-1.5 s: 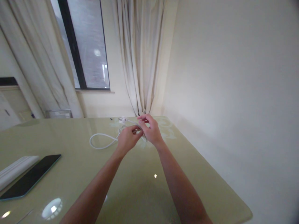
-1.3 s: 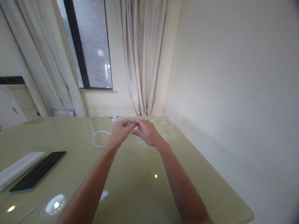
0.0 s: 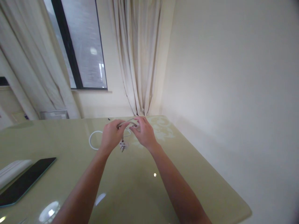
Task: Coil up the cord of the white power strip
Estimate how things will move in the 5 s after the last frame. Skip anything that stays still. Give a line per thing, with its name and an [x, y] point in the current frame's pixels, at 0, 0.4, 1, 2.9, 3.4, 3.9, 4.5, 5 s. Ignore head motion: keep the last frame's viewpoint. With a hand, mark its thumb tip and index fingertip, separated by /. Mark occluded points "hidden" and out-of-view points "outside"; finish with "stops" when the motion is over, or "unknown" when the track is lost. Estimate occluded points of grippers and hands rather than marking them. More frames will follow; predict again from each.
white power strip with cord: [128, 130] [134, 127] [132, 150] hidden [197, 80] [142, 111] [124, 111] [116, 119]
left hand: [128, 122]/[127, 124] [130, 128]/[132, 118] [123, 117]/[128, 120] unknown
right hand: [130, 127]/[133, 118] [137, 122]/[135, 121] [131, 139]/[126, 133] unknown

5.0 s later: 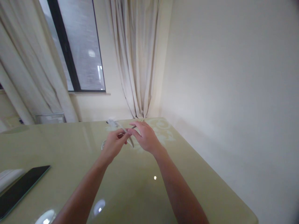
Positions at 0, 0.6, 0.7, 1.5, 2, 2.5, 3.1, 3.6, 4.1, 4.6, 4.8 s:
white power strip with cord: [114, 124] [121, 132] [123, 132] [137, 153] [129, 154] [80, 116] [85, 121] [55, 154] [55, 139] [95, 102] [114, 108]
left hand: [132, 133]/[131, 137] [125, 129]/[119, 126] [125, 131]/[121, 124] [127, 135]/[132, 131] [122, 130]/[126, 128] [106, 121]/[106, 125] [103, 123]/[102, 126] unknown
right hand: [129, 129]/[127, 125] [126, 132]/[128, 133] [127, 131]/[129, 131] [136, 120]/[134, 126] [135, 119]/[130, 127] [126, 127]/[118, 138] [119, 141]/[124, 148] [120, 166]/[129, 168] [181, 129]/[185, 131] [147, 110]/[145, 114] [124, 126]/[122, 127]

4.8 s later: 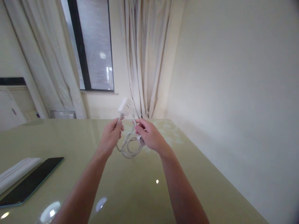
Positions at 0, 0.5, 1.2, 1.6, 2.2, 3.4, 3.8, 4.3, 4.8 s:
white power strip with cord: [125, 106] [143, 126] [144, 121] [130, 131] [131, 137] hidden [103, 136] stops
left hand: [123, 119]/[125, 119] [138, 133]/[136, 132] [136, 130]/[136, 125] [124, 132]/[127, 126] [122, 141]/[125, 136] unknown
right hand: [136, 124]/[133, 124] [149, 131]/[141, 131] [141, 135]/[141, 134] [128, 142]/[131, 140] [130, 147]/[131, 148] [138, 162]/[136, 151] [137, 161]/[134, 152] [128, 178]/[122, 170] [129, 165]/[129, 152]

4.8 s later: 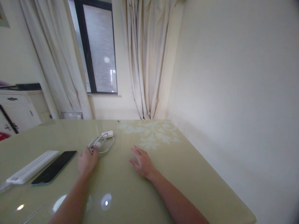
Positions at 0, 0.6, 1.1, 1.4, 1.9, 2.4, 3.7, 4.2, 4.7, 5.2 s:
white power strip with cord: [107, 134] [129, 134] [129, 134] [129, 135] [129, 135] [129, 135] [128, 137] [128, 136] [126, 137] [131, 134]
left hand: [97, 145]/[92, 147] [131, 151]/[130, 153] [131, 153]/[130, 154] [130, 151]/[130, 154] [125, 153]/[128, 154] [128, 152]/[129, 156] [128, 157]/[129, 155] [128, 156]/[129, 155] [132, 159]/[132, 155] [130, 155]/[131, 150]
right hand: [130, 160]/[130, 148] [143, 146]/[143, 142] [147, 144]/[144, 146] [152, 141]/[150, 142] [145, 147]/[143, 145] [146, 145]/[146, 144] [138, 151]/[139, 151] [160, 137]/[160, 140] [137, 151]/[137, 153] [147, 143]/[145, 144]

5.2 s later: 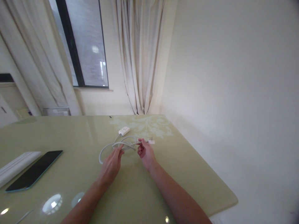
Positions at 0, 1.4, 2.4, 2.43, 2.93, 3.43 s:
white power strip with cord: [124, 131] [125, 131] [128, 132] [128, 132] [128, 133] [133, 135]
left hand: [123, 152]/[125, 146] [126, 155]/[123, 142] [94, 140]/[86, 135] [95, 140]/[87, 135] [86, 145]/[86, 142] [77, 148]/[67, 135]
right hand: [141, 139]/[139, 140] [130, 148]/[129, 145] [138, 148]/[140, 150] [137, 149]/[139, 151] [151, 137]/[149, 138] [164, 137]/[163, 136]

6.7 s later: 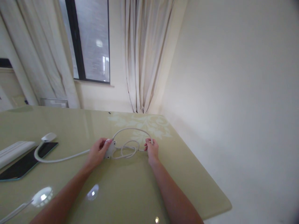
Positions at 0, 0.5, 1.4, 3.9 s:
white power strip with cord: [110, 149] [136, 169] [138, 137] [151, 152]
left hand: [112, 140]/[112, 143] [128, 156]/[130, 160] [121, 149]/[122, 153] [111, 141]/[110, 142]
right hand: [147, 137]/[148, 140] [156, 133]/[152, 139] [163, 132]/[157, 136] [116, 167]/[120, 145]

